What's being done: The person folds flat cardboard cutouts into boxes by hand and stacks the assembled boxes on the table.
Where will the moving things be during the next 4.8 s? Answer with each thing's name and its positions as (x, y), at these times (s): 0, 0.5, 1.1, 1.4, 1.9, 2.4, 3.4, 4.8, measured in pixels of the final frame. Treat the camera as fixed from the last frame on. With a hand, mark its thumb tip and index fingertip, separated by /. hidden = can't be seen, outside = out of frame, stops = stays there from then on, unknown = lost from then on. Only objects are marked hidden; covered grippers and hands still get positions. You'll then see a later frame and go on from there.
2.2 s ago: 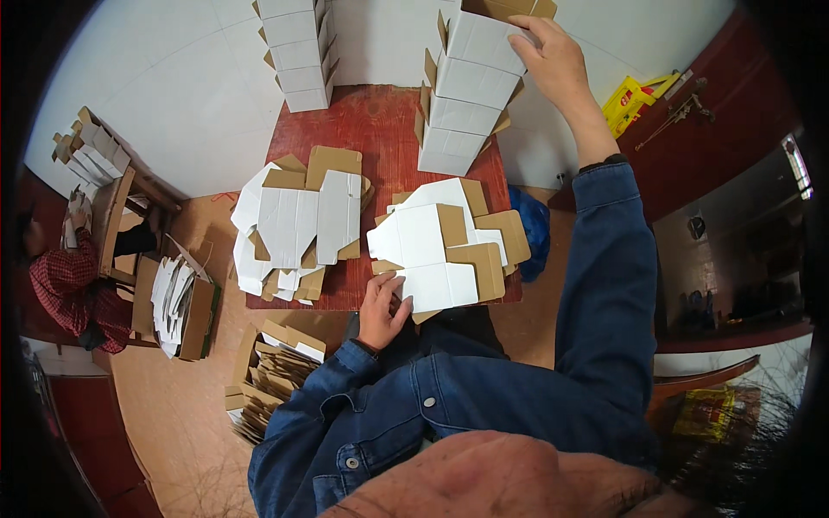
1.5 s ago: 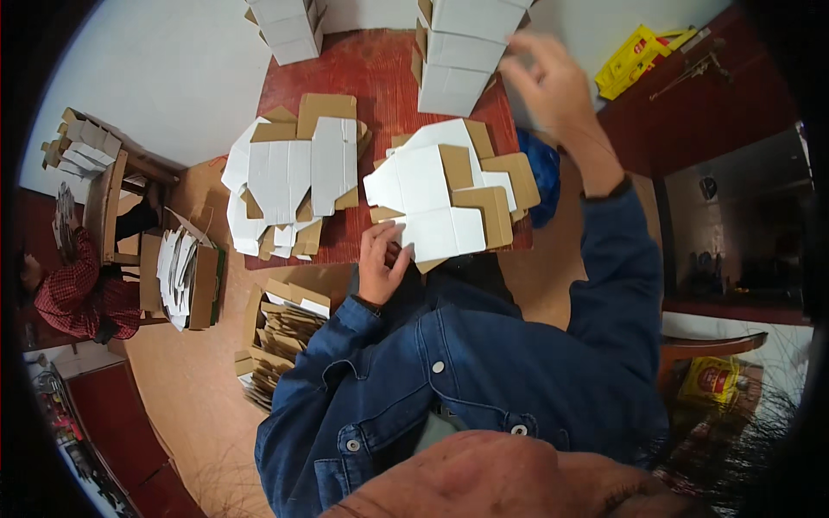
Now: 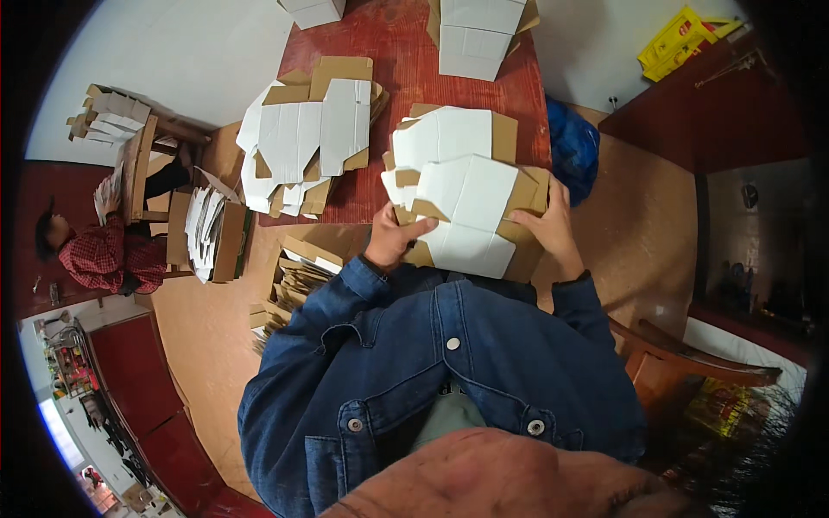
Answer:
pile of flat cardboard cutouts: (466, 197) (472, 134) (456, 120) (456, 118) (458, 131) (466, 158) (452, 174) (445, 148)
left hand: (431, 225)/(419, 207) (415, 188)/(393, 149) (418, 157)/(408, 123) (413, 159)/(390, 121) (403, 149)/(396, 127) (360, 179)/(399, 162) (429, 183)/(423, 159) (468, 210)/(453, 200)
right hand: (513, 211)/(538, 180) (517, 175)/(544, 130) (510, 150)/(524, 118) (511, 158)/(523, 134) (520, 174)/(525, 157) (522, 217)/(521, 204) (518, 234)/(512, 227) (515, 225)/(528, 202)

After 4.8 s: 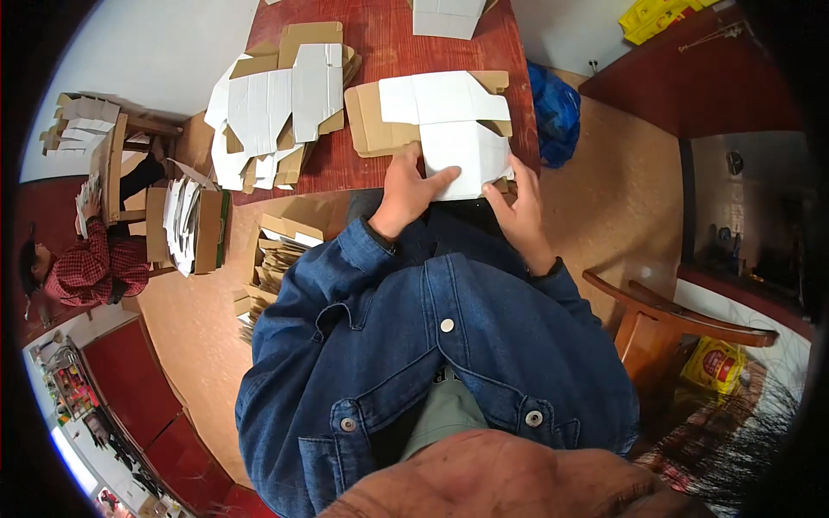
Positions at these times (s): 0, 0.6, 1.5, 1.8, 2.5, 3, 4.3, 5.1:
white cardboard box blank: (464, 158) (420, 155) (422, 145) (430, 133) (422, 180) (429, 170) (420, 149) (448, 159)
left hand: (451, 171)/(435, 162) (371, 151)/(385, 139) (450, 203)/(449, 171) (420, 187)/(419, 163) (379, 192)/(369, 144) (361, 162)/(357, 163) (436, 217)/(425, 172) (457, 208)/(437, 166)
right hand: (501, 184)/(513, 160) (568, 146)/(573, 110) (475, 116)/(479, 132) (505, 101)/(488, 97) (479, 151)/(466, 120) (514, 138)/(504, 111) (476, 131)/(469, 120) (491, 156)/(466, 120)

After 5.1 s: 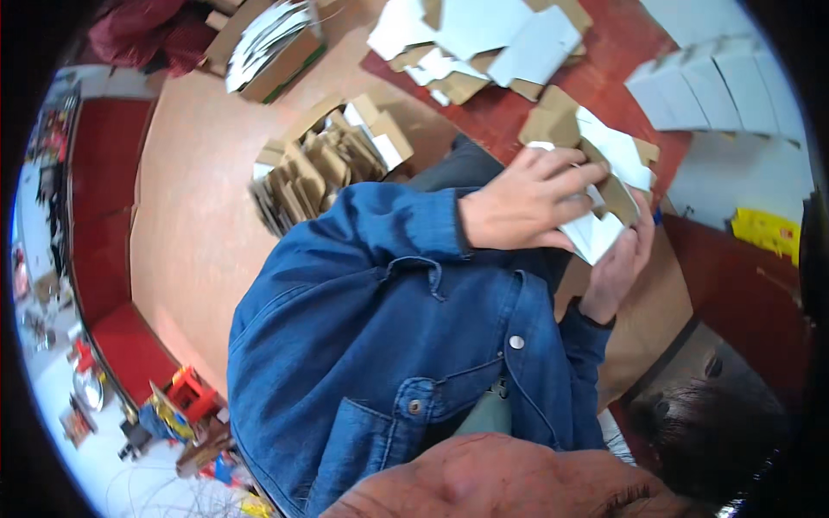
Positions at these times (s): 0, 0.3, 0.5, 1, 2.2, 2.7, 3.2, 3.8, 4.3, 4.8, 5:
white cardboard box blank: (596, 207) (580, 196) (580, 204) (574, 204) (579, 209) (574, 212) (562, 194) (589, 174) (616, 118) stops
left hand: (579, 251)/(589, 206) (577, 250)/(576, 203) (579, 255)/(575, 207) (572, 258)/(579, 211) (561, 241)/(592, 198) (559, 243)/(598, 194) (544, 221)/(555, 145) (545, 158)/(545, 109) (542, 196)/(551, 160) (525, 202)/(546, 168) (514, 200)/(542, 167)
right hand: (619, 232)/(628, 192) (617, 226)/(624, 186) (617, 230)/(622, 193) (609, 216)/(616, 194) (612, 224)/(626, 204) (594, 226)/(616, 200) (591, 241)/(621, 200) (631, 242)/(610, 214) (592, 442)/(585, 438) (594, 497)/(609, 502) (592, 487)/(600, 490)

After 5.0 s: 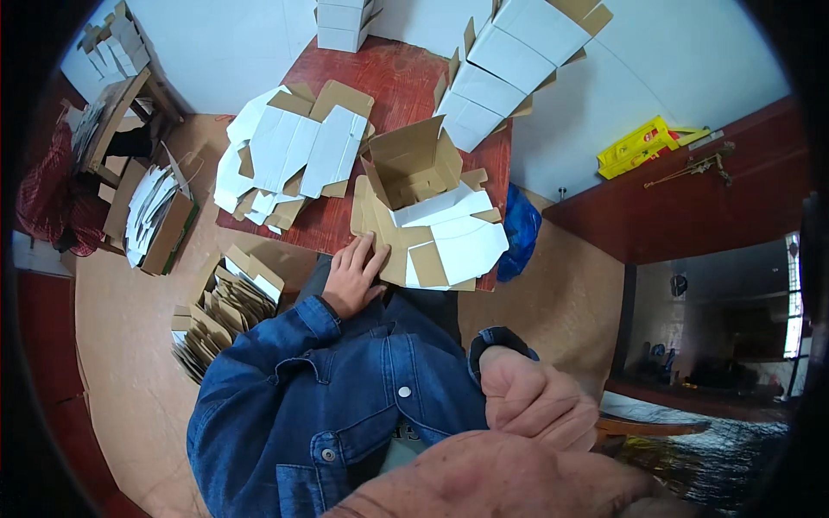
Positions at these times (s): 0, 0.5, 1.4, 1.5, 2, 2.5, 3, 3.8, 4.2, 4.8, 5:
white cardboard box blank: (416, 171) (416, 171) (422, 181) (420, 178) outside outside outside (553, 4) (550, 11) (554, 14) (556, 16)
left hand: (382, 283)/(388, 245) (380, 279)/(390, 247) (374, 280)/(388, 250) (375, 281)/(390, 250) (380, 263)/(380, 226) outside outside outside outside outside outside
right hand: (516, 472)/(532, 471) (514, 468)/(514, 470) (453, 212)/(449, 199) (448, 210)/(443, 199) (656, 9)/outside (627, 4)/outside (612, 13)/(607, 11) (614, 22)/(612, 23) (617, 34)/(619, 39) outside outside

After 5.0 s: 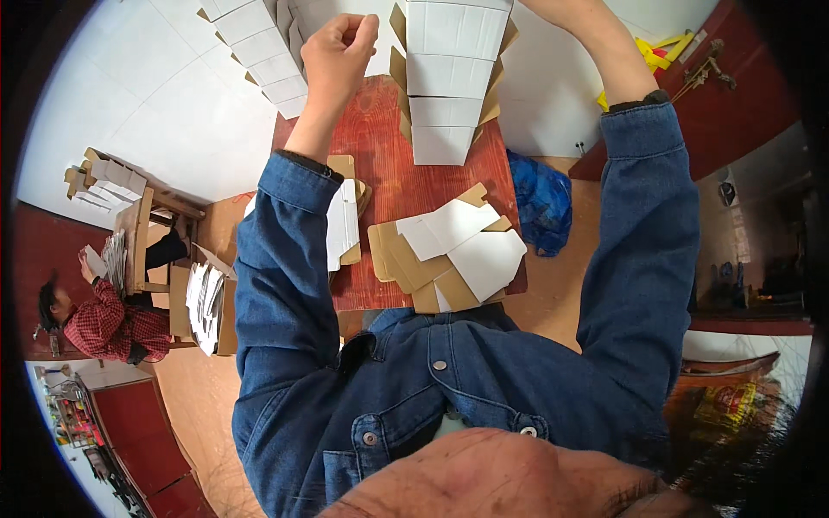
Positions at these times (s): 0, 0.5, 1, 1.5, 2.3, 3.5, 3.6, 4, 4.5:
white cardboard box blank: (461, 4) (479, 4) (492, 4) (460, 1) (309, 40) (323, 84) (313, 87) stops
stack of nested white boxes: (453, 52) (453, 52) (458, 51) (455, 54) (318, 77) (338, 130) stops
left hand: (376, 25)/(375, 31) (408, 86)/(398, 76) (418, 96)/(406, 86) (400, 35)/(404, 49) (262, 78)/(276, 79) (303, 132)/(310, 135) (299, 137)/(304, 140) stops
right hand: outside outside outside outside outside (354, 93)/(341, 70) (400, 96)/(389, 68) (481, 112)/(479, 92) (419, 189)/(410, 177)

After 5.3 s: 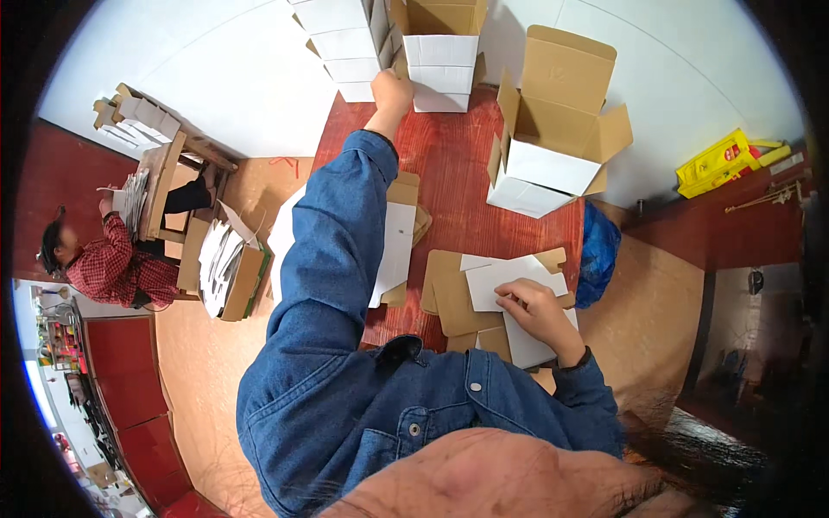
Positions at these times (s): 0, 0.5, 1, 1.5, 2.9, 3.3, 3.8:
open white cardboard box: (556, 142) (556, 142) (556, 142) (556, 142) outside (435, 8) (433, 19)
left hand: (401, 78)/(400, 84) (393, 77)/(391, 82) (435, 42)/(432, 27) (435, 37)/(428, 27) (433, 30)/(437, 21) (414, 1)/outside (393, 15)/(388, 18)
right hand: (504, 301)/(503, 293) (512, 298)/(509, 291) (514, 303)/(511, 296) (522, 301)/(519, 294) (553, 298)/(548, 288) (556, 287)/(551, 278) (554, 285)/(549, 278)

